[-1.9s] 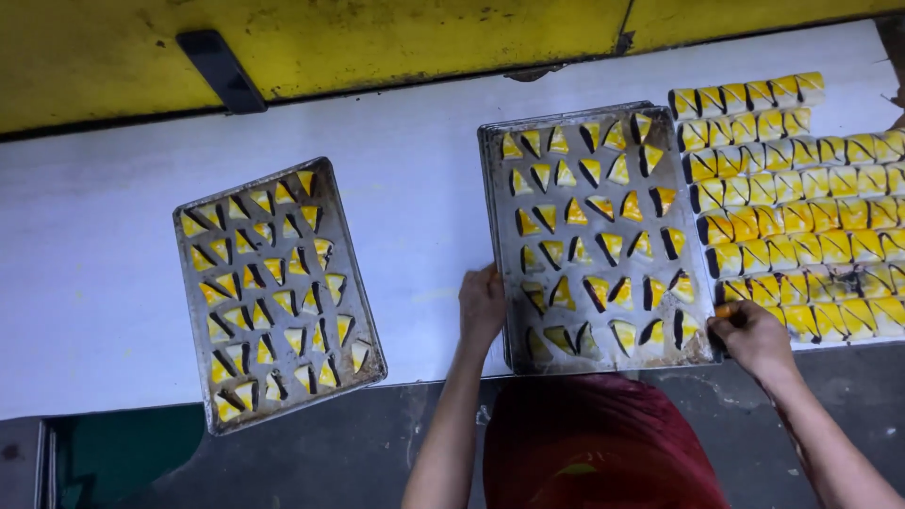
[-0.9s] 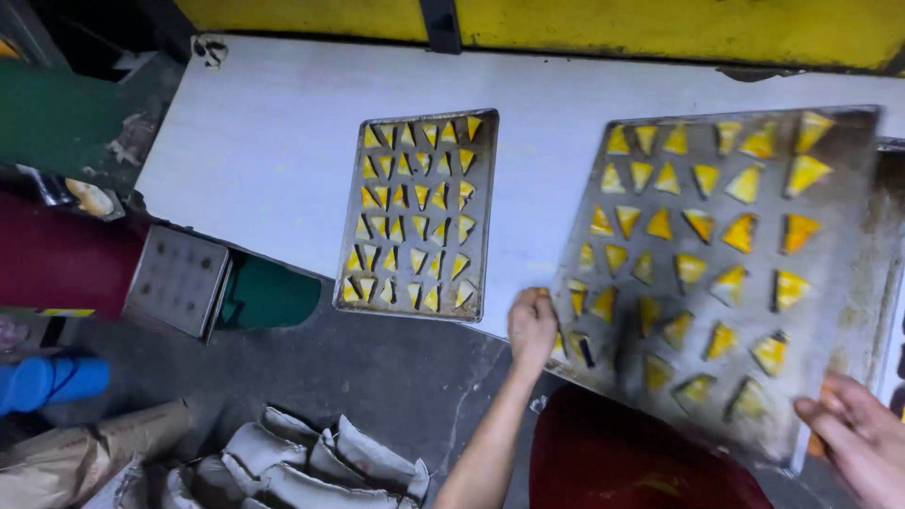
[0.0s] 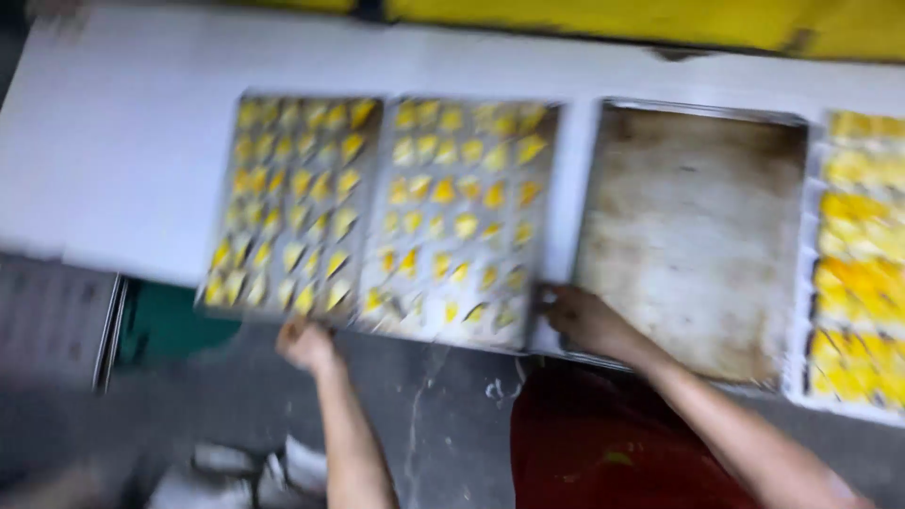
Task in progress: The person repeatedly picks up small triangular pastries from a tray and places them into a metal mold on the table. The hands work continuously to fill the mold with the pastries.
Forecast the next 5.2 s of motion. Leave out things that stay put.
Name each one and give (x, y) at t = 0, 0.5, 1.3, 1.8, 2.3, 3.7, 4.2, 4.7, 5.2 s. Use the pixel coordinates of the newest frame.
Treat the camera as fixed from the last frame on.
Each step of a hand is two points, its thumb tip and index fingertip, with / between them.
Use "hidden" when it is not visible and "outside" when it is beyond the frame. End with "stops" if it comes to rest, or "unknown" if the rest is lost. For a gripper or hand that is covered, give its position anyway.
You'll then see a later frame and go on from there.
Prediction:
bunch of yellow triangular pastries: (870, 127) (870, 127) hidden hidden (867, 119) (667, 124) (696, 130) (683, 128) (686, 130)
left hand: (293, 327)/(294, 328) (653, 303)/(642, 281) (833, 189)/(848, 177) unknown
right hand: (552, 324)/(548, 288) (850, 383)/(836, 357) outside unknown

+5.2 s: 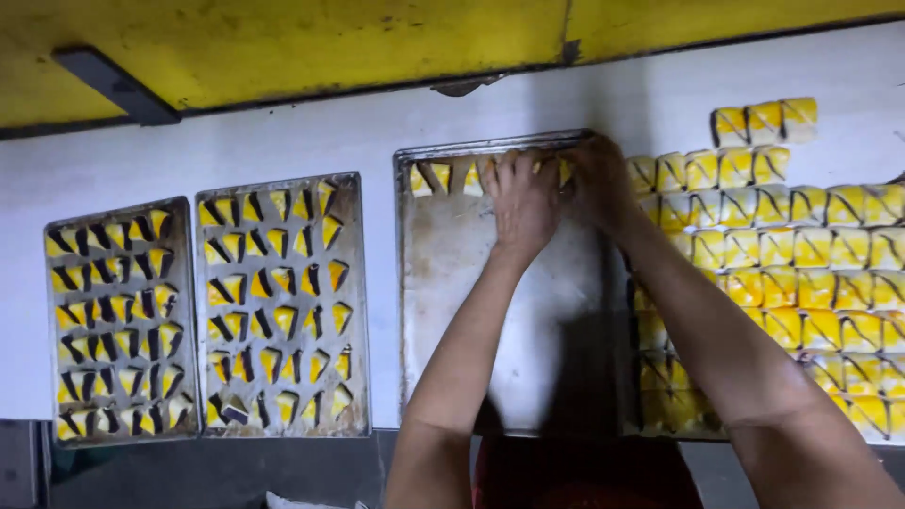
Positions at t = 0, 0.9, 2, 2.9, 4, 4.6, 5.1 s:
bunch of yellow triangular pastries: (672, 173) (689, 170) (438, 222) (492, 220) stops
bunch of yellow triangular pastries: (676, 211) (676, 211) (676, 211) (676, 211) (676, 211) (666, 212) (591, 231)
left hand: (554, 188)/(556, 164) (699, 179)/(712, 151) (417, 225)/(415, 210) (490, 246)/(477, 212) (692, 199)/(692, 207) (641, 211)/(650, 189) (582, 232)/(578, 193)
right hand: (562, 167)/(551, 159) (737, 151)/(728, 143) (430, 226)/(441, 207) (489, 239)/(489, 209) (765, 201)/(750, 186) (675, 224)/(672, 193) (579, 245)/(582, 213)

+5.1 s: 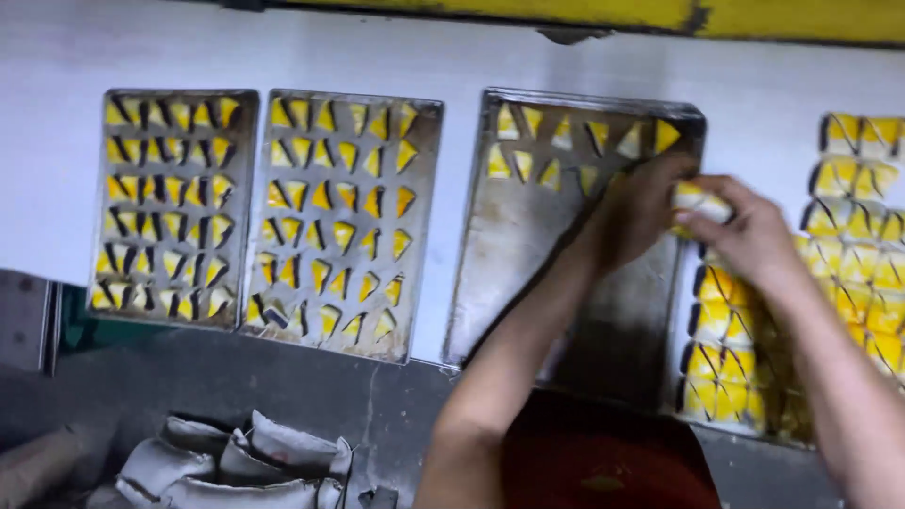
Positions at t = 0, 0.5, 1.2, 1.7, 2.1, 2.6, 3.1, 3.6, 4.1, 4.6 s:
bunch of yellow triangular pastries: (696, 205) (507, 206) (564, 221) (568, 216) (559, 216) (547, 217) stops
bunch of yellow triangular pastries: (753, 250) (753, 250) (753, 250) (753, 250) (753, 250) (753, 250) (753, 250) (753, 250) (773, 250) (742, 250)
left hand: (684, 205)/(692, 165) (483, 199)/(495, 185) (547, 212)/(552, 210) (575, 224)/(581, 204) (626, 230)/(635, 208) (606, 232)/(620, 213) (592, 221)/(599, 205) (648, 226)/(663, 218) (806, 262)/(811, 238) (706, 258)/(741, 218)
right hand: (680, 217)/(689, 186) (500, 215)/(512, 192) (563, 235)/(570, 202) (605, 227)/(608, 210) (733, 222)/(753, 198) (642, 230)/(644, 216) (648, 234)/(662, 224) (693, 281)/(696, 275) (816, 254)/(818, 234) (754, 269)/(765, 229)

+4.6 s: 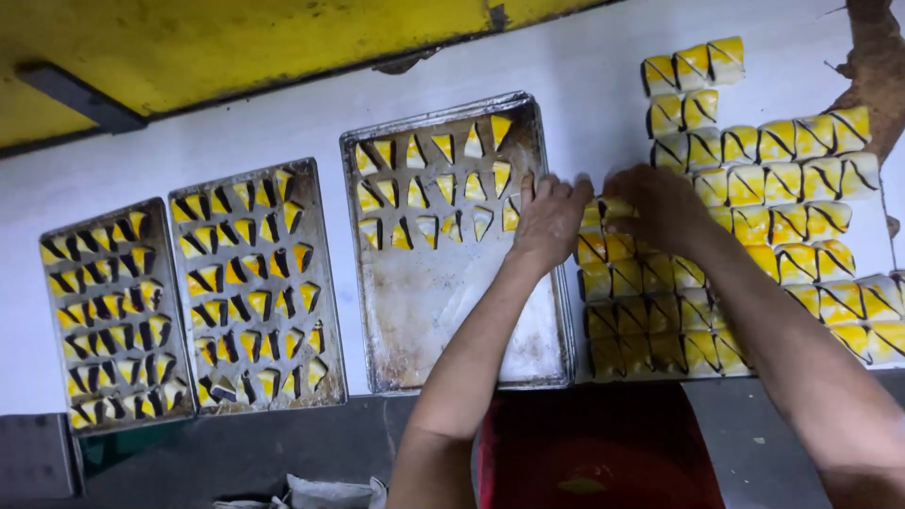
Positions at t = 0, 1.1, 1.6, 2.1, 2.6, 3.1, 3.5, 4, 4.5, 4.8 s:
bunch of yellow triangular pastries: (605, 211) (408, 276) (444, 272) (452, 273) stops
bunch of yellow triangular pastries: (598, 252) (598, 252) (598, 252) (598, 252) (632, 246) (603, 245) (602, 250) (415, 317) (437, 315) (469, 315)
left hand: (568, 230)/(584, 185) (378, 285)/(381, 273) (427, 281)/(430, 270) (465, 274)/(465, 261) (620, 247)/(626, 233) (584, 256)/(585, 232) (577, 276)/(589, 239) (376, 337)/(373, 317) (389, 330)/(387, 315) (410, 319)/(415, 306)
right hand: (610, 228)/(610, 188) (383, 294)/(389, 269) (434, 294)/(428, 251) (499, 267)/(502, 244) (682, 241)/(669, 223) (627, 255)/(619, 209) (613, 260)/(607, 223) (391, 327)/(400, 311) (402, 328)/(406, 303) (436, 325)/(437, 302)

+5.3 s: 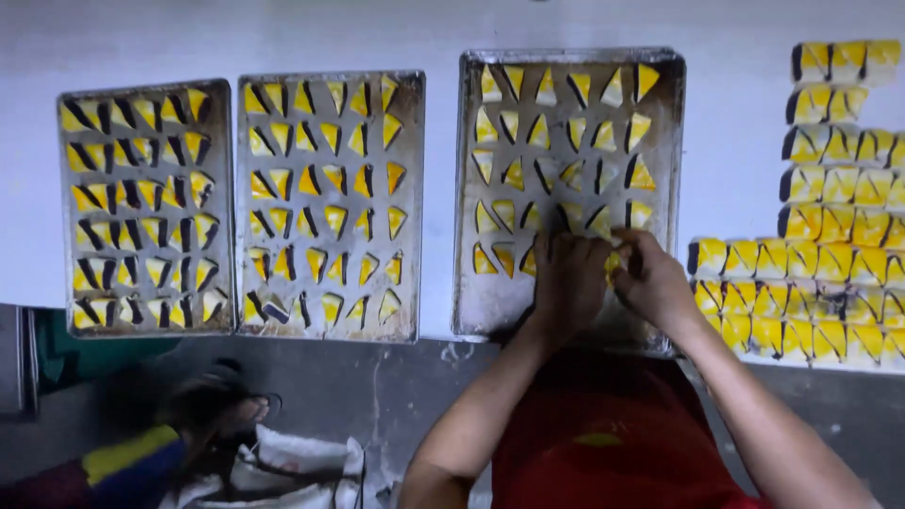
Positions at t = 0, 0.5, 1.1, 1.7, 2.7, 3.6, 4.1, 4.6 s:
metal baking tray: (568, 198) (568, 198) (568, 198) (568, 198) (568, 198) (568, 198) (559, 217) (563, 229)
bunch of yellow triangular pastries: (740, 257) (740, 257) (778, 263) (745, 258) (540, 311) (564, 317) (555, 315) (555, 315)
left hand: (602, 270)/(606, 252) (661, 263)/(670, 239) (787, 282)/(817, 248) (739, 267)/(757, 244) (522, 327)/(515, 306) (617, 316)/(614, 309) (459, 290)/(454, 279) (502, 330)/(517, 284)
right hand: (610, 275)/(616, 236) (684, 273)/(682, 254) (831, 253)/(820, 231) (775, 275)/(781, 226) (528, 335)/(530, 302) (643, 329)/(648, 305) (674, 323)/(670, 310) (727, 358)/(724, 338)

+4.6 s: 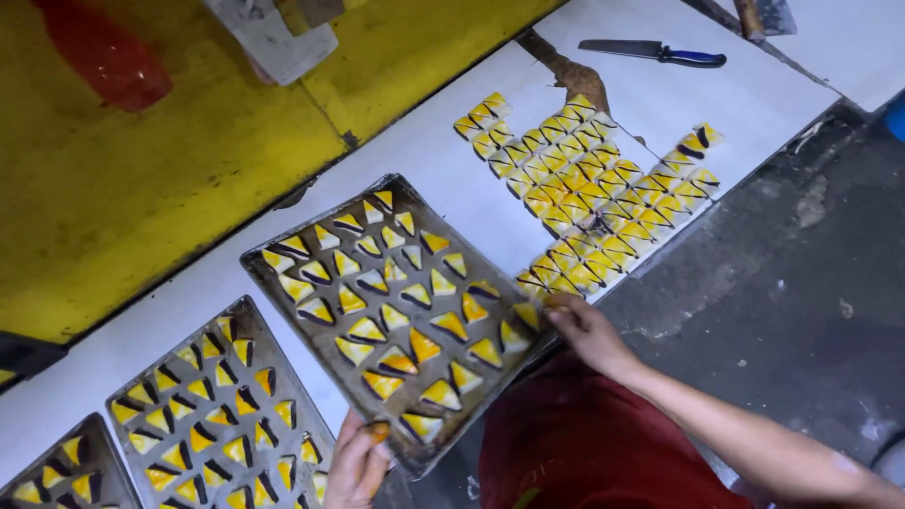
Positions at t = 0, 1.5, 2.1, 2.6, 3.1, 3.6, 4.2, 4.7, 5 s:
bunch of yellow triangular pastries: (552, 264) (552, 264) (550, 261) (541, 273) (409, 278) (315, 262) (339, 241) (348, 235) (349, 233)
left hand: (386, 424)/(380, 381) (546, 262)/(533, 247) (571, 248)/(562, 233) (527, 285)/(526, 265) (396, 291)/(384, 276) (294, 277)/(289, 262) (327, 249)/(320, 238) (349, 218)/(352, 221) (361, 213)/(360, 207)
right hand: (555, 313)/(546, 301) (778, 146)/(764, 131) (581, 241)/(565, 229) (551, 283)/(536, 256) (407, 273)/(405, 270) (302, 253)/(302, 250) (323, 244)/(319, 232) (359, 217)/(334, 192) (369, 201)/(349, 184)

